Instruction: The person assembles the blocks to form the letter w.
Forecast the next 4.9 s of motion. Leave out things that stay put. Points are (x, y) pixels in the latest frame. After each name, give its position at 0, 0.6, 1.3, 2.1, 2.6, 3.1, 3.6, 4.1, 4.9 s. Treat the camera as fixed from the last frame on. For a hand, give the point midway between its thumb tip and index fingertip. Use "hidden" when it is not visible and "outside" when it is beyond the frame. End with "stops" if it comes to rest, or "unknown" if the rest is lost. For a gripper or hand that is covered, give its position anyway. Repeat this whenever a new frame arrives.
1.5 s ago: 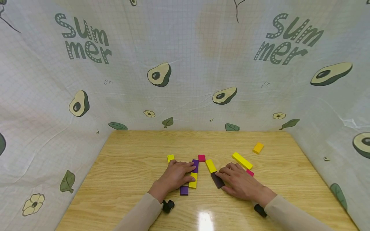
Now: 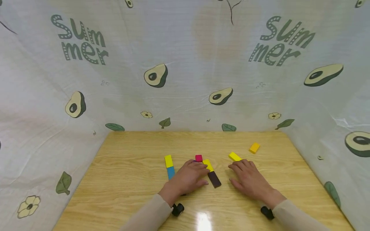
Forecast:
left hand: (210, 180) (216, 186) (216, 189) stops
right hand: (231, 175) (244, 175) (246, 177) (247, 177) (249, 176) (250, 177) (249, 177) (250, 177) (247, 179)

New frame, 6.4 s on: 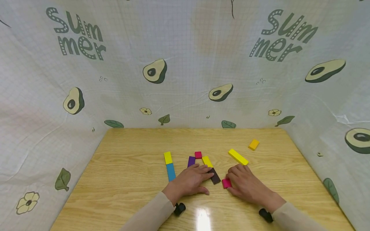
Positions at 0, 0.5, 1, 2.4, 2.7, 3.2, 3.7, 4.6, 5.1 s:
long yellow block: (239, 157) (239, 157) (239, 157) (239, 157) (238, 158) (236, 161) (231, 162) stops
right hand: (229, 186) (228, 187) (228, 188) (241, 167) (244, 164) (244, 169) (237, 171) (234, 163) (235, 164)

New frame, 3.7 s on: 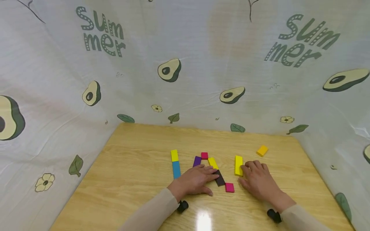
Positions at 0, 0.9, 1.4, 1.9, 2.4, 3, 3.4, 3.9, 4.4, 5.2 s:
long yellow block: (239, 166) (239, 165) (240, 166) (243, 172) (240, 175) stops
right hand: (244, 175) (242, 167) (243, 168) (245, 176) (243, 178) (242, 179) (242, 178) (241, 179) (242, 179) (244, 173)

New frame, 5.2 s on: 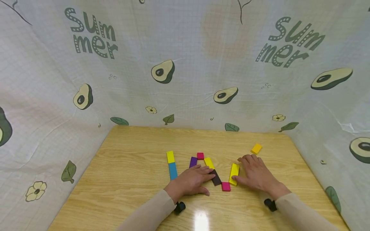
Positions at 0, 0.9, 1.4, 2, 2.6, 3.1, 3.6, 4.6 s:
short orange block: (256, 148) (255, 150) (256, 149) (256, 149) (256, 149) (254, 148) (244, 153) (239, 155)
right hand: (238, 171) (258, 152) (261, 150) (261, 151) (262, 153) (260, 151) (249, 156) (245, 157)

